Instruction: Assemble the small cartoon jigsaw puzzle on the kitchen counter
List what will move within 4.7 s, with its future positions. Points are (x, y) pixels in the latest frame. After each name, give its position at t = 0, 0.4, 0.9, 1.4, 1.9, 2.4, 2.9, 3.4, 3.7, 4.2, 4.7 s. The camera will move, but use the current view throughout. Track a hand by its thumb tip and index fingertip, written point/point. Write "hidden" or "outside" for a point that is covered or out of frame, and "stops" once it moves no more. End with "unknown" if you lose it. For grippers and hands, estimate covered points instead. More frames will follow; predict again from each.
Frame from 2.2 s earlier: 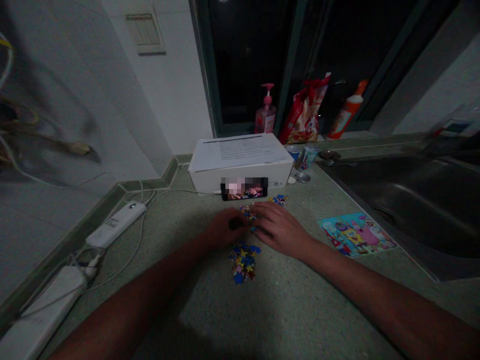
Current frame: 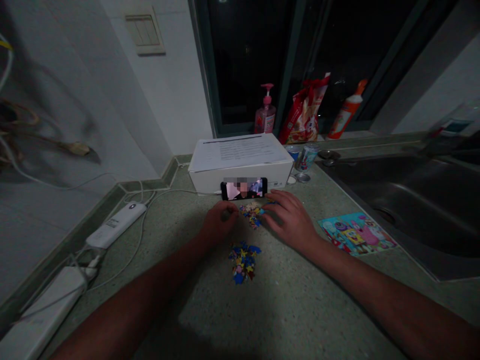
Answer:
blue and yellow jigsaw piece: (260, 212) (279, 198) (281, 199) (280, 200) hidden hidden hidden hidden hidden hidden hidden
left hand: (235, 213)/(236, 214) (235, 213)/(236, 214) (235, 214)/(236, 214) (235, 214)/(236, 214) (245, 226)/(249, 222) (249, 227)/(251, 223) (244, 223)/(248, 221) stops
right hand: (264, 214)/(261, 209) (281, 200)/(280, 197) (285, 202)/(282, 201) (285, 202)/(282, 200) (264, 220)/(260, 219) (260, 223)/(255, 221) (254, 230)/(251, 217) (254, 230)/(250, 218) (254, 228)/(250, 218) (255, 228)/(250, 220) (258, 217)/(255, 217)

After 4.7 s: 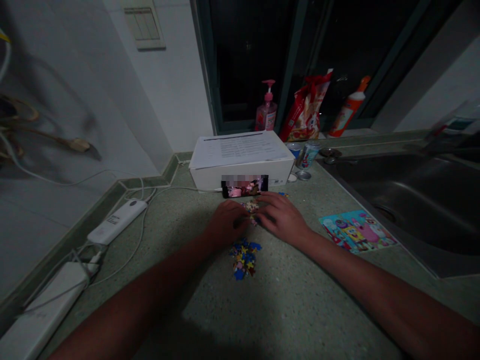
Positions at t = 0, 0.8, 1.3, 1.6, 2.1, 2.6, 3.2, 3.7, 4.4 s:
blue and yellow jigsaw piece: hidden hidden hidden hidden hidden hidden (252, 217) (252, 218) (266, 200)
left hand: (247, 220)/(250, 217) (250, 221)/(251, 222) (247, 220)/(248, 219) (246, 221)/(248, 220) (243, 220)/(246, 218) (242, 219)/(245, 217) (242, 218)/(244, 217) (243, 219)/(244, 218) (239, 210)/(242, 210)
right hand: (259, 214)/(255, 215) (258, 219)/(256, 218) (258, 219)/(256, 216) (257, 220)/(254, 218) (257, 219)/(256, 215) (259, 217)/(255, 214) (255, 221)/(252, 215) (255, 223)/(252, 216) (270, 204)/(269, 199)

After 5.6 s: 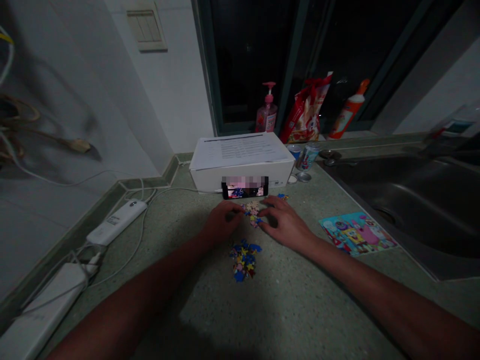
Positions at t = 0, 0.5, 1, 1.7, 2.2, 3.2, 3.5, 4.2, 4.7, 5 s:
blue patterned jigsaw piece: (257, 222) (257, 222) (257, 221) (251, 244) (251, 240) hidden hidden hidden hidden hidden
left hand: (239, 214)/(242, 212) (240, 214)/(243, 213) (240, 214)/(242, 212) (239, 215)/(242, 212) (247, 226)/(253, 224) (249, 227)/(251, 225) (246, 222)/(247, 223) (245, 221)/(246, 222) (244, 219)/(245, 222) (242, 216)/(243, 219)
right hand: (261, 222)/(258, 217) (261, 222)/(259, 219) (263, 222)/(261, 221) (253, 246)/(248, 247) (256, 237)/(252, 240) (259, 228)/(258, 227) (255, 225)/(253, 221) (254, 225)/(250, 217) (256, 223)/(253, 217) (261, 217)/(260, 212)

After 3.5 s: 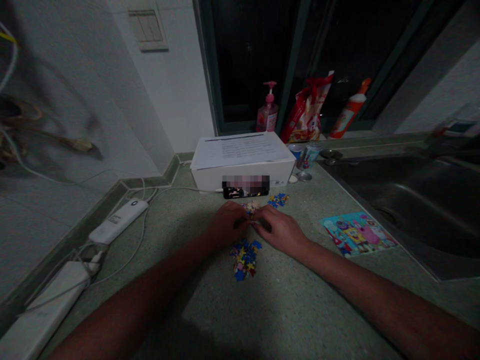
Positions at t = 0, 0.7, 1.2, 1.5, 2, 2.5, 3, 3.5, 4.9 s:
pink and blue jigsaw piece: hidden hidden hidden (258, 214) (269, 200) (289, 198) hidden hidden hidden
left hand: (247, 222)/(248, 222) (246, 221)/(247, 222) (245, 219)/(246, 221) (243, 216)/(244, 218) (238, 211)/(240, 214) (240, 217)/(245, 212) (240, 216)/(245, 212) (240, 216)/(246, 212) (246, 219)/(246, 220)
right hand: (256, 224)/(254, 221) (255, 224)/(251, 217) (257, 222)/(253, 217) (262, 216)/(260, 211) (274, 204)/(273, 200) (292, 199)/(294, 202) (271, 206)/(269, 206) (256, 212)/(254, 208) (254, 220)/(254, 220)

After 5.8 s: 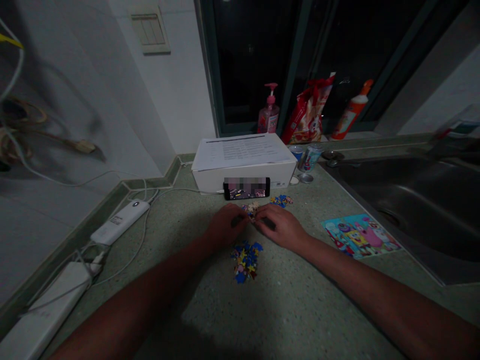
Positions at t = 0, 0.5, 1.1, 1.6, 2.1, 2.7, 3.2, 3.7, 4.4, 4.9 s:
pink jigsaw piece: hidden hidden (255, 216) (261, 208) (287, 199) hidden hidden hidden hidden hidden
right hand: (257, 222)/(255, 222) (253, 226)/(250, 218) (257, 219)/(255, 212) (264, 211)/(261, 205) (287, 198)/(288, 199) (276, 205)/(275, 204) (253, 219)/(259, 214) (258, 221)/(260, 217) (261, 219)/(258, 219) (258, 220)/(255, 216)

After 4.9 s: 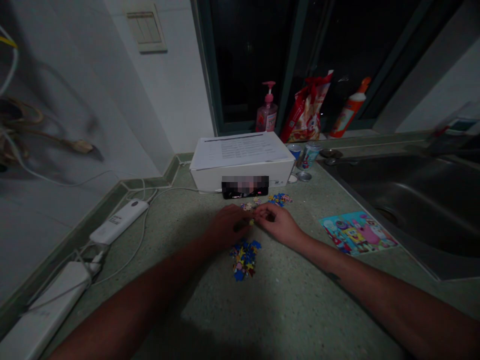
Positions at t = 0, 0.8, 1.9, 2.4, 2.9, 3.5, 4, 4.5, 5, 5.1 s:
yellow jigsaw piece: (253, 220) (252, 221) (252, 238) stops
left hand: (247, 226)/(254, 219) (238, 215)/(243, 212) (242, 217)/(247, 210) (243, 217)/(244, 214) (243, 215)/(244, 210) (241, 216)/(242, 212) (238, 218)/(244, 212) (237, 217)/(243, 213) stops
right hand: (256, 218)/(253, 214) (255, 226)/(254, 223) (254, 232)/(252, 235) (254, 230)/(253, 234) (257, 225)/(255, 228) stops

